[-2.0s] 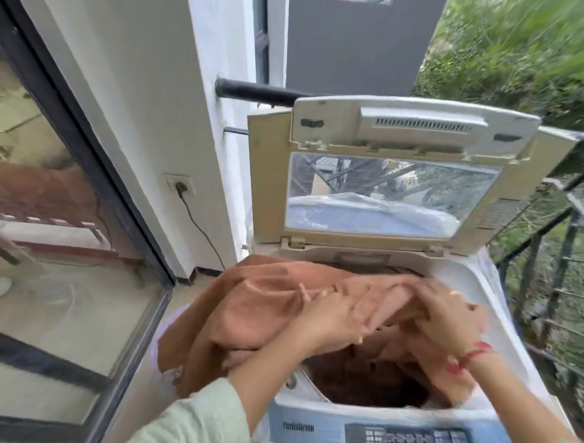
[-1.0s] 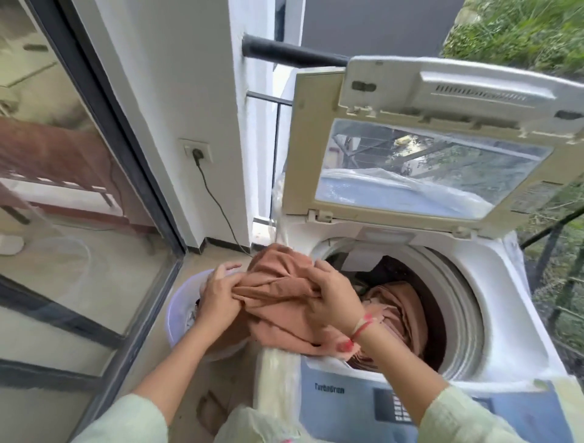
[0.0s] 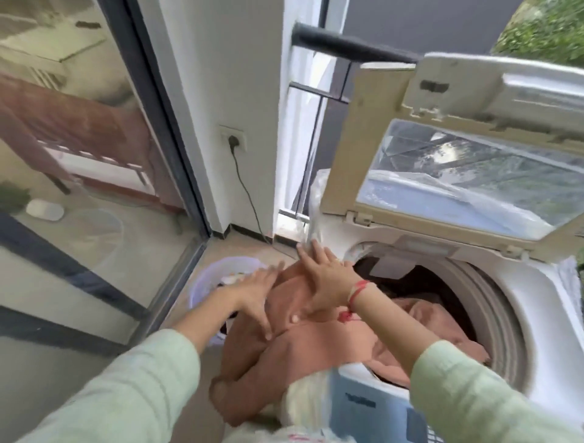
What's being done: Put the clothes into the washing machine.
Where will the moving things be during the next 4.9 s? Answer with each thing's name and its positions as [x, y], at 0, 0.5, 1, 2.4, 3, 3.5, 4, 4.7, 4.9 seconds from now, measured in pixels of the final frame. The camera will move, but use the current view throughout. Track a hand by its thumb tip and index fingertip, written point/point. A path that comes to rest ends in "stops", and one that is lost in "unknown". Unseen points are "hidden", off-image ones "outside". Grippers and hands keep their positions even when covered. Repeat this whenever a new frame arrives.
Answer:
salmon-pink cloth: [301, 343] [324, 334] [461, 293] [367, 349] [394, 343] stops
cream cloth with woven beige side: [234, 279] [234, 279] [234, 279] [234, 279] [234, 279] [234, 279] [234, 279] [237, 292] [237, 293]
left hand: [274, 336]/[285, 264] [270, 317]/[274, 306] [420, 298]/[438, 276] [352, 356]/[366, 316] [436, 311]/[429, 284] [207, 286]/[209, 276] [140, 296]/[142, 291] [231, 300]/[223, 289] [228, 292]/[223, 291]
right hand: [293, 316]/[297, 242] [313, 330]/[320, 296] [521, 324]/[526, 288] [384, 363]/[390, 358] [452, 295]/[450, 275] [262, 283]/[263, 258] [194, 278]/[200, 272] [248, 318]/[259, 303] [244, 314]/[257, 302]

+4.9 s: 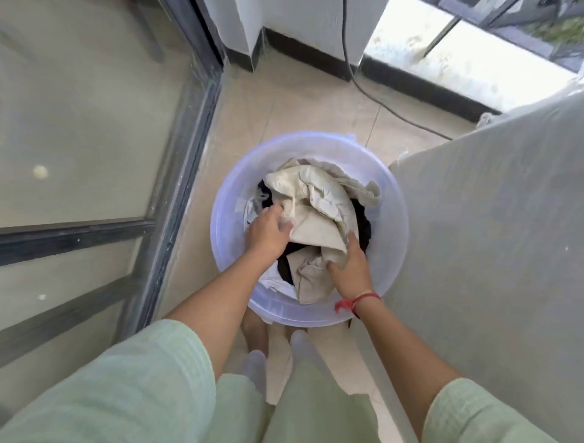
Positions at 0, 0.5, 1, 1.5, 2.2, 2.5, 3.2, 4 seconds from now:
cream cloth with woven beige side: [313, 224] [194, 211] [221, 242] hidden hidden hidden outside outside
left hand: [289, 215]/[277, 210] [131, 209]/[92, 184] [192, 237]/[232, 208] unknown
right hand: [328, 260]/[348, 230] [319, 273]/[346, 228] [330, 215]/[341, 131] unknown

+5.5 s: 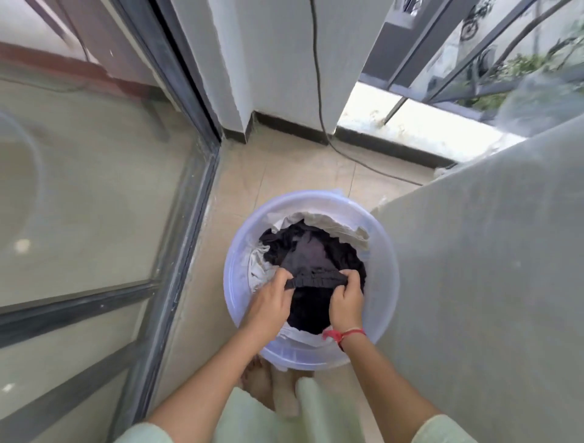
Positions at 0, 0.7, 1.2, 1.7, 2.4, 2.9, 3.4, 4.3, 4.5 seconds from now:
black trousers: [313, 269] hidden hidden hidden hidden hidden outside outside outside

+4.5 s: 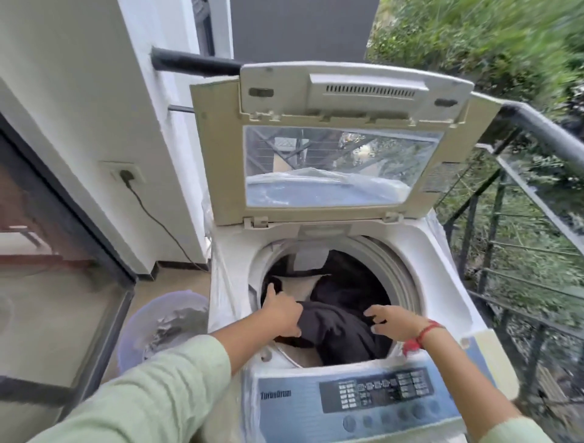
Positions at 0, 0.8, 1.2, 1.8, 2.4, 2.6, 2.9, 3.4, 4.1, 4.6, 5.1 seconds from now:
black trousers: [339, 320] [344, 301] stops
white T-shirt: [170, 358] [170, 358] [170, 358] [184, 349] [123, 294] [98, 292] [62, 262] [27, 213] [326, 167] [369, 250] [327, 291]
left hand: [301, 326]/[293, 310] [72, 356]/[73, 351] [97, 372]/[101, 364] [154, 380]/[157, 377] [102, 298]/[103, 286] [70, 278]/[76, 264] [10, 213]/[13, 208] outside outside [278, 175]/[287, 171] [263, 240]/[257, 221]
right hand: [370, 323]/[363, 310] [118, 319]/[111, 314] [152, 356]/[152, 356] [183, 372]/[187, 372] [126, 290]/[147, 282] [133, 285]/[131, 265] [166, 260]/[156, 254] [102, 155]/[107, 163] [540, 68]/[530, 75] [446, 197]/[433, 202] [394, 238]/[392, 226]

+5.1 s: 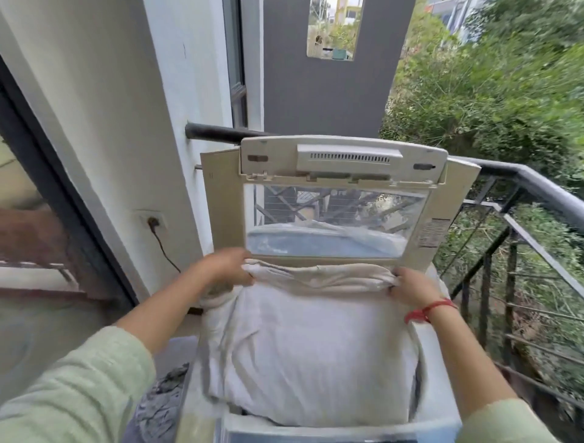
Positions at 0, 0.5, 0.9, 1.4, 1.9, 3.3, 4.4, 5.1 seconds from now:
white T-shirt: [315, 343] [321, 382] [319, 387] [310, 408] [307, 404] [216, 358] stops
left hand: [253, 285]/[251, 267] [294, 381]/[298, 342] [293, 376]/[288, 364] [281, 416]/[291, 364] [289, 419]/[293, 372] [219, 338]/[224, 325] [35, 394]/[39, 388] [137, 410]/[139, 393]
right hand: [384, 291]/[384, 279] [351, 400]/[342, 360] [350, 392]/[344, 370] [328, 415]/[331, 383] [330, 422]/[328, 385] [268, 355]/[268, 335] [106, 359]/[105, 356] [157, 414]/[164, 395]

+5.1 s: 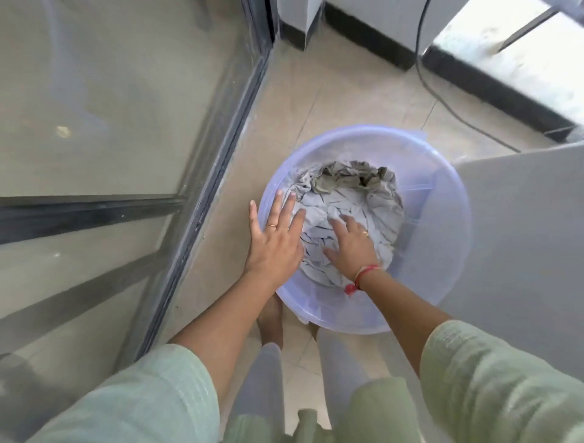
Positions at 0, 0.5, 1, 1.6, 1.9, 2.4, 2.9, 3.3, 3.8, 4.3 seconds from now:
large light grey cloth: [342, 215] [343, 216] [389, 256] hidden hidden hidden hidden hidden hidden hidden
left hand: [299, 244]/[298, 212] [310, 247]/[300, 205] [355, 349]/[362, 224] unknown
right hand: [322, 245]/[329, 215] [350, 228]/[343, 218] [467, 359]/[447, 317] unknown

